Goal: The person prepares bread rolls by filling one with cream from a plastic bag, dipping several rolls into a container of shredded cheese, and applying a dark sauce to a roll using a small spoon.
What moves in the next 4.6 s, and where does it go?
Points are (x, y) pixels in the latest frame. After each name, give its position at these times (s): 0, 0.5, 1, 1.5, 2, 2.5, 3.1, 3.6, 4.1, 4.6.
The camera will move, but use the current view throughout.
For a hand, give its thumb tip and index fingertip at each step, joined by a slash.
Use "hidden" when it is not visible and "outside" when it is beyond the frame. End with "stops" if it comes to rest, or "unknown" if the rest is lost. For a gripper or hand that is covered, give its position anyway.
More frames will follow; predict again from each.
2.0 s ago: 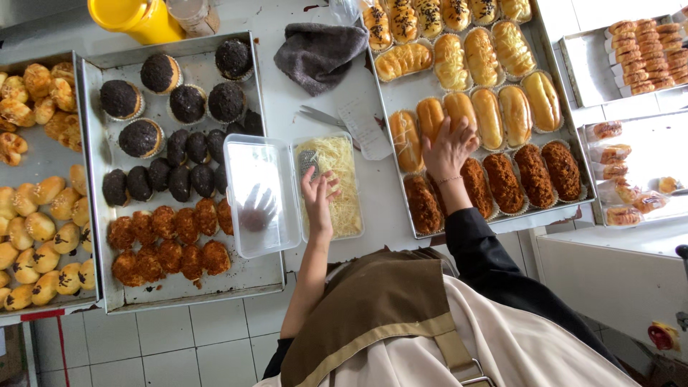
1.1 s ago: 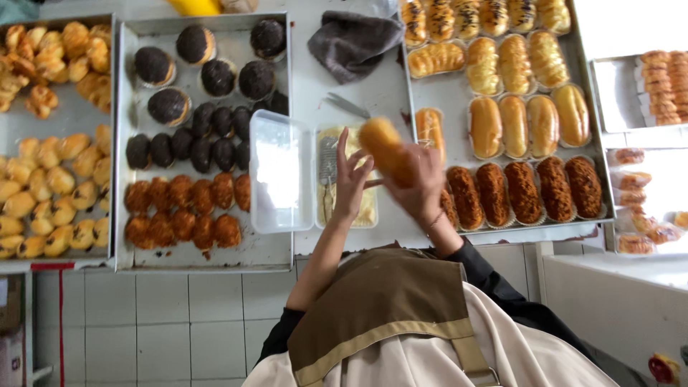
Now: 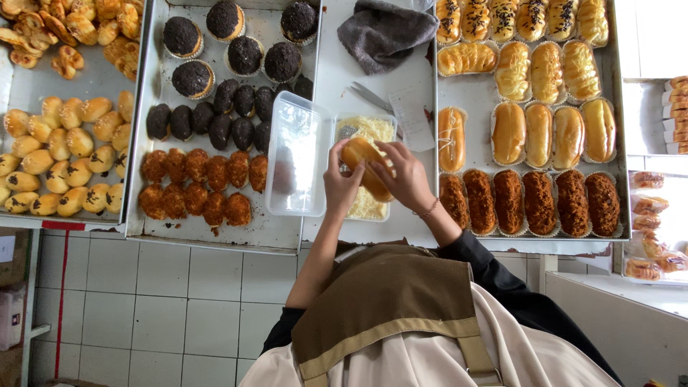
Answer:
long golden split bread roll: (369, 168) (364, 168) (350, 183) (343, 182) (347, 179) (354, 178) (355, 172) (358, 179) (356, 175) (336, 175)
left hand: (365, 161)/(349, 141) (357, 165)/(342, 140) (343, 176)/(328, 160) (336, 177)/(320, 160) (342, 173)/(326, 156) (354, 170)/(335, 148) (350, 165)/(333, 146) (354, 169)/(338, 146) (353, 168)/(337, 146) (331, 170)/(315, 151)
right hand: (375, 164)/(377, 144) (380, 153)/(372, 141) (363, 169)/(356, 156) (356, 164)/(364, 147) (363, 147)/(366, 140) (352, 157)/(348, 147) (363, 164)/(360, 156) (355, 155)/(351, 153) (355, 160)/(352, 155) (361, 174)/(375, 151)

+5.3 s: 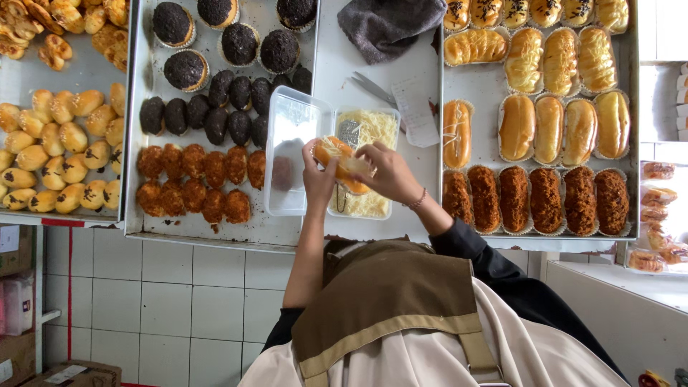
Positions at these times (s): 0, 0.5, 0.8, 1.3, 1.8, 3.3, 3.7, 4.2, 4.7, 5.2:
long golden split bread roll: (342, 167) (343, 161) (340, 158) (350, 163) (347, 164) (336, 159) (337, 160) (406, 137) (396, 150) (397, 151)
left hand: (336, 158)/(319, 140) (335, 153)/(319, 137) (334, 153)/(318, 136) (345, 152)/(327, 136) (341, 160)/(325, 138) (328, 157)/(310, 138) (330, 157)/(311, 140) (361, 157)/(344, 125) (380, 153)/(386, 137) (381, 150)/(393, 130)
right hand: (353, 175)/(358, 158) (363, 165)/(366, 157) (357, 172)/(353, 164) (352, 152)/(351, 143) (362, 145)/(360, 139) (363, 167)/(360, 165) (348, 167)/(346, 143) (398, 157)/(422, 130) (407, 159)/(415, 134) (411, 151)/(412, 134)

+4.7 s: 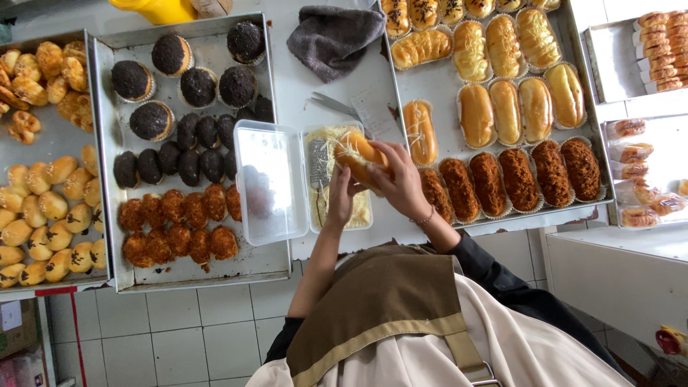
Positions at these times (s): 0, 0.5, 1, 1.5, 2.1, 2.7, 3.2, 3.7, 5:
long golden split bread roll: (362, 160) (364, 160) (364, 154) (358, 161) (367, 162) (448, 121) stops
long golden split bread roll: (476, 115) (476, 115) (476, 115) (476, 115) (476, 115) (476, 115) (476, 115) (472, 114) (333, 175)
left hand: (346, 166)/(351, 149) (345, 163)/(354, 142) (343, 161)/(350, 140) (341, 168)/(343, 147) (325, 169)/(352, 142) (328, 175)/(336, 147) (334, 177)/(336, 148) (339, 183)/(335, 149) (333, 168)/(305, 147)
right hand: (371, 168)/(373, 142) (374, 159)/(372, 143) (367, 174)/(378, 140) (363, 179)/(365, 148) (365, 181)/(376, 145) (434, 119)/(456, 105) (459, 132)/(485, 115) (461, 141)/(492, 111) (345, 184)/(344, 153)

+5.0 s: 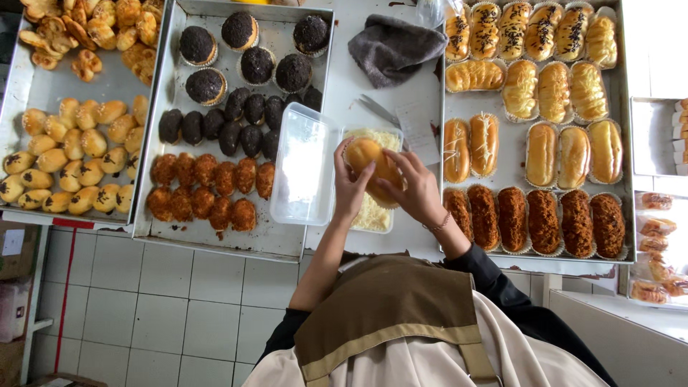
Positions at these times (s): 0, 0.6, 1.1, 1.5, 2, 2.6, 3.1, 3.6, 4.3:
long golden split bread roll: (373, 170) (370, 171) (370, 174) (377, 175) (368, 177) (349, 175) (348, 169) (358, 175) (363, 179)
left hand: (373, 164)/(350, 139) (362, 172)/(345, 144) (358, 174)/(344, 148) (357, 185)/(351, 149) (364, 180)/(346, 153) (340, 176)/(319, 163) (344, 174)/(320, 162) (351, 178)/(328, 161) (351, 196)/(341, 169)
right hand: (380, 182)/(387, 152) (378, 179)/(379, 156) (379, 181)/(379, 159) (395, 163)/(386, 157) (378, 171)/(376, 162) (360, 174)/(356, 162) (356, 190)/(357, 179) (368, 164)/(368, 152) (373, 177)/(365, 167)

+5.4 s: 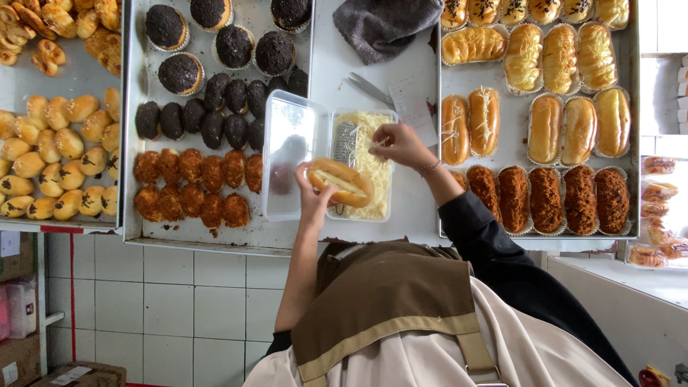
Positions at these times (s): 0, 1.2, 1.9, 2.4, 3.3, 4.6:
long golden split bread roll: (340, 183) (368, 173) (349, 169) (333, 178) (346, 162) (326, 168)
left hand: (336, 186)/(309, 161) (364, 178)/(340, 144) (350, 175)/(322, 147) (327, 184)/(301, 156) (341, 166)/(315, 138) (318, 172)/(292, 146)
right hand: (372, 151)/(375, 147) (369, 143)/(358, 128) (370, 134)/(371, 129) (366, 178)/(365, 156) (355, 171)/(356, 159) (368, 180)/(374, 172)

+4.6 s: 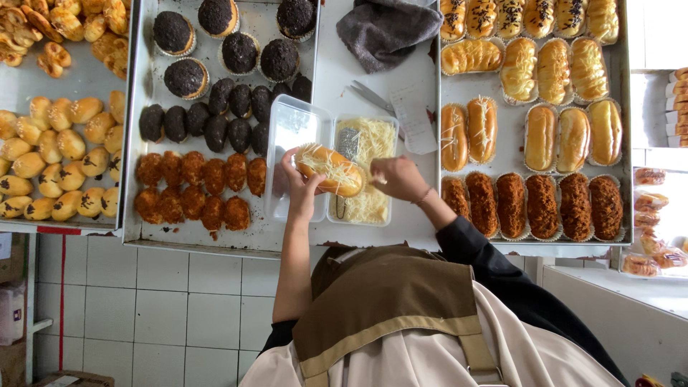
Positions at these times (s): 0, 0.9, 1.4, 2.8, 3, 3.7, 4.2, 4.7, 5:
long golden split bread roll: (329, 171) (339, 166) (344, 161) (350, 158) (347, 155) (361, 156) (513, 125) (506, 137) (506, 137)
left hand: (321, 175)/(296, 149) (330, 165)/(309, 145) (345, 166)/(314, 138) (350, 167)/(315, 136) (349, 166)/(307, 135) (337, 156)/(341, 140) (359, 147)/(366, 128) (354, 157)/(356, 137) (358, 161)/(356, 138)
right hand: (370, 184)/(375, 176) (360, 172)/(360, 166) (355, 163)/(352, 153) (361, 157)/(367, 152) (356, 172)/(355, 134) (361, 179)/(369, 142) (501, 134)/(534, 115) (534, 156)/(561, 134) (523, 152)/(561, 130)

